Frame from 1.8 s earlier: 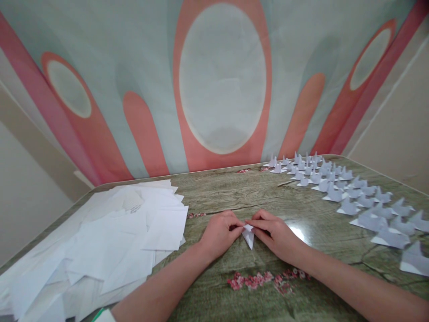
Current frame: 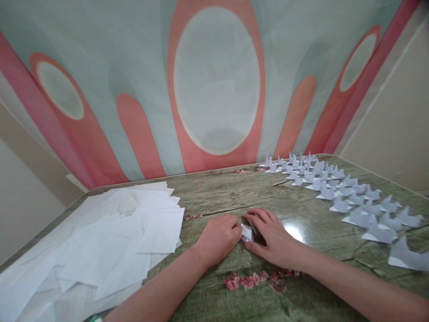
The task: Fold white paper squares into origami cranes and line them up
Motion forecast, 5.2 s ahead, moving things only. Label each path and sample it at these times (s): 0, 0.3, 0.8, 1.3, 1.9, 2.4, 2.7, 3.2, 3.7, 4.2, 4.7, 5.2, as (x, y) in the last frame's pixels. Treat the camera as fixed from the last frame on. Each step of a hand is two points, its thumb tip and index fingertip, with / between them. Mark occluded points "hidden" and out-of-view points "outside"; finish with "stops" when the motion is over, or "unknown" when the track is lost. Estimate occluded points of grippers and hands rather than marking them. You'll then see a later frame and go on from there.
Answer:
partly folded white paper crane: (247, 233) (247, 233) (243, 228) (245, 232) (246, 234) (246, 237) (246, 236) (249, 238) (248, 239) (248, 240) (248, 240) (248, 243)
left hand: (243, 234)/(236, 235) (242, 234)/(236, 236) (241, 234)/(236, 236) (241, 236)/(237, 237) (240, 238)/(242, 235) (236, 238)/(241, 234) (235, 236)/(242, 230) (260, 271)/(252, 239) (253, 277)/(257, 251) (253, 283)/(257, 254) (253, 283)/(252, 244) (253, 283)/(252, 246)
right hand: (249, 243)/(244, 219) (248, 243)/(244, 223) (247, 237)/(245, 239) (249, 238)/(245, 241) (255, 241)/(251, 244) (252, 237)/(244, 238) (251, 237)/(242, 236) (251, 238)/(242, 233) (257, 246)/(246, 236) (263, 237)/(251, 229) (265, 240)/(252, 235) (261, 251)/(244, 237)

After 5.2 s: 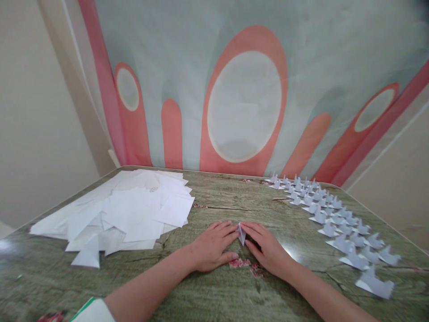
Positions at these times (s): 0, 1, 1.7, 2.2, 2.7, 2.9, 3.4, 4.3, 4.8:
left hand: (238, 259)/(243, 236) (241, 233)/(237, 229) (244, 228)/(242, 227) (245, 227)/(243, 225) stops
right hand: (249, 242)/(238, 227) (249, 229)/(245, 234) (249, 225)/(249, 231) (249, 226)/(247, 226) (250, 226)/(252, 220) (250, 228)/(252, 229) (249, 229)/(248, 230) stops

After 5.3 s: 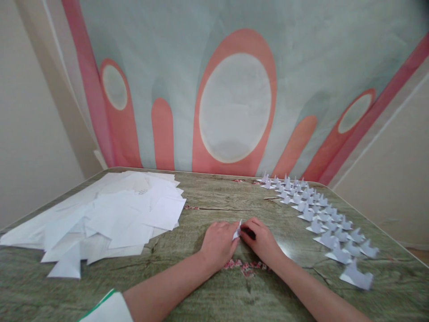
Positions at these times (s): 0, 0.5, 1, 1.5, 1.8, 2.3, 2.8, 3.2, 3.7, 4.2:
left hand: (238, 239)/(241, 226) (248, 258)/(243, 234) (248, 260)/(243, 236) (248, 259)/(243, 235) (247, 260)/(242, 236) (248, 259)/(243, 235) (248, 260)/(243, 236) (248, 258)/(243, 236) (244, 265)/(238, 241) (244, 272)/(235, 254)
right hand: (243, 232)/(241, 232) (246, 235)/(239, 233) (250, 238)/(239, 232) (249, 234)/(238, 226) (248, 235)/(238, 225) (249, 233)/(239, 223) (253, 226)/(242, 218) (255, 235)/(242, 226) (253, 239)/(241, 229) (250, 241)/(238, 231)

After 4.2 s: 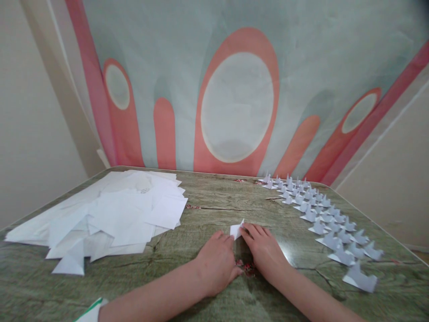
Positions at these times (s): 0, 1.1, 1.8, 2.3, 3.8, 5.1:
left hand: (245, 272)/(236, 254) (231, 238)/(239, 229) (238, 248)/(243, 236) (235, 246)/(241, 236) (233, 226)/(236, 215) (232, 229)/(231, 229)
right hand: (251, 241)/(239, 231) (251, 243)/(237, 232) (255, 241)/(239, 235) (248, 238)/(238, 234) (242, 237)/(238, 226) (243, 233)/(238, 227)

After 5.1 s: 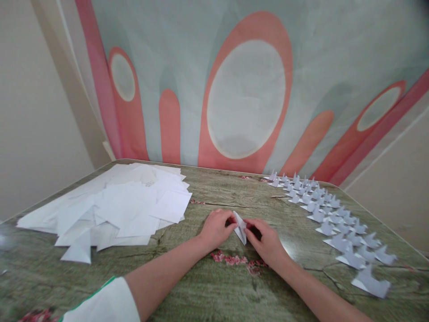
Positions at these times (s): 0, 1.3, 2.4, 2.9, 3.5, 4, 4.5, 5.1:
left hand: (237, 226)/(236, 226) (239, 229)/(246, 220) (236, 231)/(239, 232) (229, 236)/(239, 235) (234, 238)/(236, 235) (232, 243)/(239, 237) (230, 244)/(238, 237) (231, 232)/(228, 231)
right hand: (248, 230)/(243, 223) (248, 231)/(243, 222) (249, 237)/(240, 230) (251, 240)/(242, 233) (247, 244)/(240, 241) (254, 245)/(250, 247) (253, 235)/(245, 228) (240, 235)/(241, 229)

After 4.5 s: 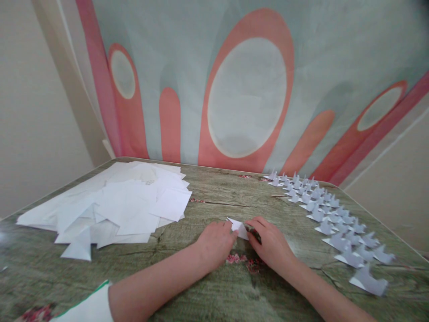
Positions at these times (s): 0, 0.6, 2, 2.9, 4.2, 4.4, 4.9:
partly folded white paper crane: (239, 229) (237, 229) (245, 211) (247, 214) (244, 217) stops
left hand: (230, 242)/(238, 236) (231, 231)/(228, 230) (246, 210)/(243, 216) (243, 204)/(245, 220) (250, 216)/(248, 228) (250, 217)/(247, 229) (250, 216)/(246, 225)
right hand: (252, 234)/(245, 227) (239, 234)/(241, 228) (248, 210)/(250, 218) (250, 208)/(248, 214) (254, 207)/(249, 203) (252, 208)/(248, 204) (251, 210)/(248, 208)

